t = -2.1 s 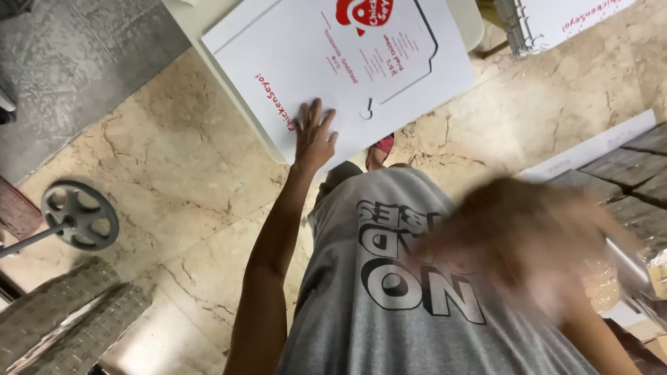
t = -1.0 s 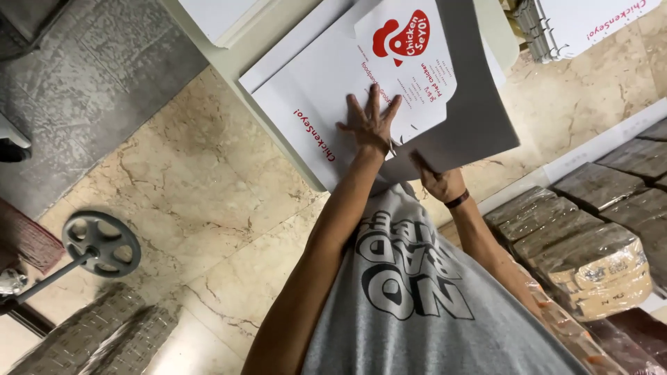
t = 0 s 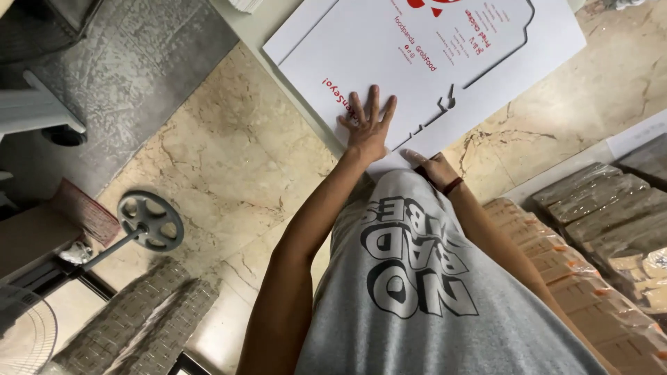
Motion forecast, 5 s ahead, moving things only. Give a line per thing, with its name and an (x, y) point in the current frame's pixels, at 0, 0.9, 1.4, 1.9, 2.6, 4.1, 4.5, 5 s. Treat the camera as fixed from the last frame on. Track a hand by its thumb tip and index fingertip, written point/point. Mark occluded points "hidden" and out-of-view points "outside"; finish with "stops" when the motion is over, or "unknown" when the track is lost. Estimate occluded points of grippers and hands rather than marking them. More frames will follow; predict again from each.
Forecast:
white printed chicken box blank: (412, 57) (421, 58) (418, 48) (434, 59) (430, 46) (404, 56) (403, 55) (400, 69)
left hand: (383, 148)/(394, 98) (383, 136)/(404, 90) (383, 123)/(408, 85) (377, 40)/(345, 1) (367, 122)/(364, 106) (514, 65)/(495, 17) (511, 59)/(494, 18) (503, 57)/(487, 26)
right hand: (406, 150)/(410, 156) (397, 151)/(413, 145) (397, 163)/(400, 158) (433, 149)/(430, 139) (596, 90)/(616, 51) (511, 17)/(527, 15) (509, 24)/(526, 19) (506, 45)/(520, 35)

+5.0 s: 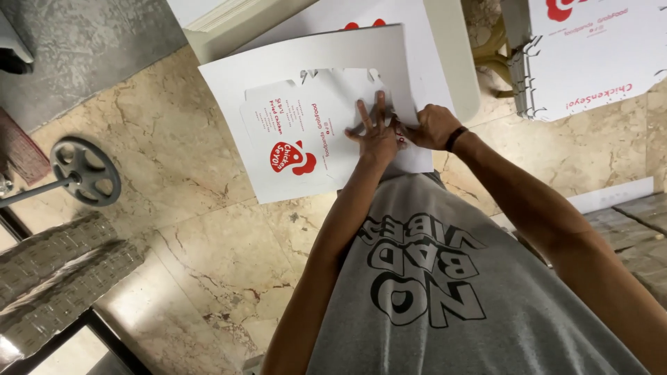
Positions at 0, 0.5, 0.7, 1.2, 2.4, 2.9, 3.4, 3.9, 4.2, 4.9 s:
white printed chicken box blank: (320, 125) (318, 120) (318, 119) (320, 116) (335, 108) (344, 109) stops
left hand: (401, 143)/(396, 113) (406, 137)/(397, 102) (399, 137)/(397, 110) (405, 164)/(400, 113) (409, 147)/(412, 101) (409, 146)/(409, 99) (372, 165)/(386, 123) (369, 159)/(390, 125) (357, 171)/(361, 127) (346, 165)/(362, 124)
right hand: (404, 135)/(419, 129) (402, 122)/(417, 115) (410, 130)/(429, 134) (423, 166)/(422, 171) (418, 149)/(427, 157) (408, 175)/(410, 175) (391, 156)/(387, 171) (386, 164)/(387, 179) (368, 165)/(364, 177) (355, 167)/(355, 190)

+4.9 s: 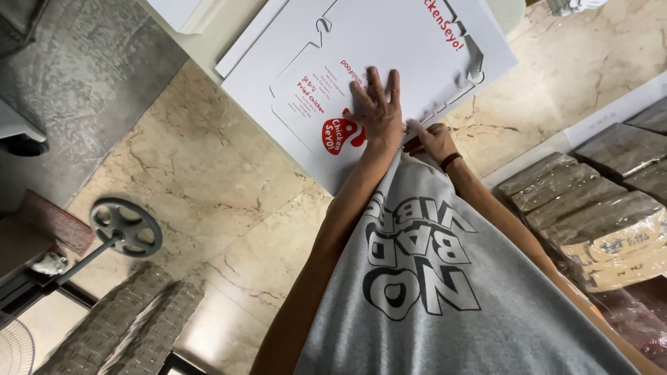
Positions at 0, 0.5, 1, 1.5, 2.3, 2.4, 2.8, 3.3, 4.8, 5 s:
white printed chicken box blank: (370, 71) (372, 77) (369, 76) (359, 74) (371, 75) (371, 75) (371, 75) (371, 75) (399, 52) outside
white cardboard border offcut: hidden hidden hidden (395, 140) (404, 113) (353, 56) outside outside outside outside
left hand: (387, 127)/(394, 73) (388, 121)/(393, 79) (326, 156)/(301, 159) (317, 167)/(292, 170) (238, 135)/(172, 135) (171, 81)/(94, 83) outside outside (327, 92)/(312, 71) outside
right hand: (402, 121)/(408, 148) (408, 125)/(407, 144) (459, 33)/(479, 1) (441, 17)/outside outside outside outside outside outside outside

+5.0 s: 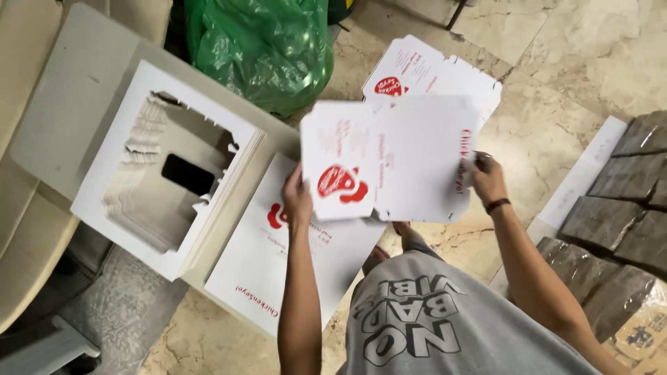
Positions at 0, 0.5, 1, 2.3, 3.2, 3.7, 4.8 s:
white printed chicken box blank: (388, 158) (438, 92) (427, 93) stops
left hand: (307, 180)/(301, 160) (381, 69)/(360, 48) (333, 247)/(322, 235) (305, 340)/(283, 357) (279, 334)/(270, 334) (279, 340)/(270, 336) (278, 343)/(268, 337)
right hand: (463, 162)/(467, 152) (491, 126)/(507, 130) (428, 209)/(432, 206) (353, 89)/(348, 65) (367, 203)/(374, 199) (359, 210)/(364, 206) (341, 224)/(357, 216)

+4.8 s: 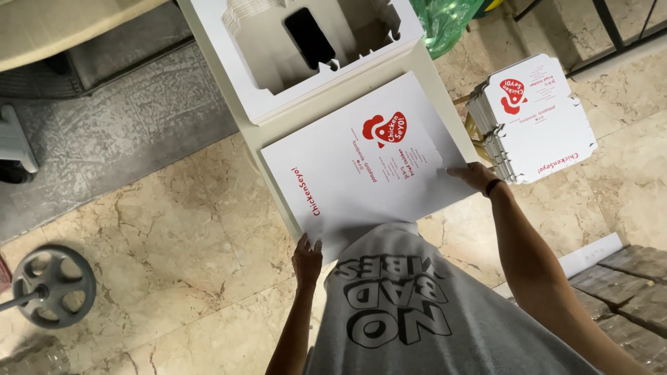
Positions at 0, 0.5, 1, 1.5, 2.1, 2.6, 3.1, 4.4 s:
white printed chicken box sheet: (365, 167) (372, 162) (374, 191) (360, 188) (364, 193) (370, 191) (359, 196) (361, 183)
left hand: (320, 241)/(306, 234) (312, 242)/(298, 236) (315, 258)/(304, 252) (441, 182)/(408, 148) (426, 184)/(420, 141) (415, 178)/(413, 143) (409, 179)/(404, 144) (383, 210)/(408, 187)
right hand: (446, 169)/(455, 173) (464, 178)/(458, 177) (457, 212)/(452, 213) (452, 202)/(453, 204) (430, 129)/(433, 146) (418, 111)/(416, 120) (403, 121)/(413, 122) (416, 240)/(412, 237)

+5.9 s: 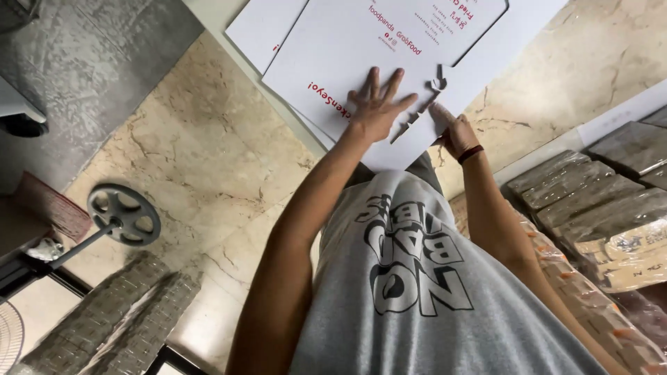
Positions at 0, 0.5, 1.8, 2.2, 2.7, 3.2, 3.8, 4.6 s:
white printed chicken box sheet: (401, 47) (397, 54) (404, 36) (420, 65) (381, 26) (376, 51) (368, 44) (366, 46)
left hand: (386, 125)/(413, 97) (382, 141)/(389, 94) (366, 63)/(352, 21) (375, 29)/(359, 14) (343, 105)/(334, 94) (405, 127)/(409, 127) (465, 48)/outside (487, 23)/outside
right hand: (434, 108)/(429, 113) (395, 143)/(398, 149) (402, 161)/(399, 149) (437, 148)/(447, 140) (519, 11)/outside outside outside (470, 3)/outside

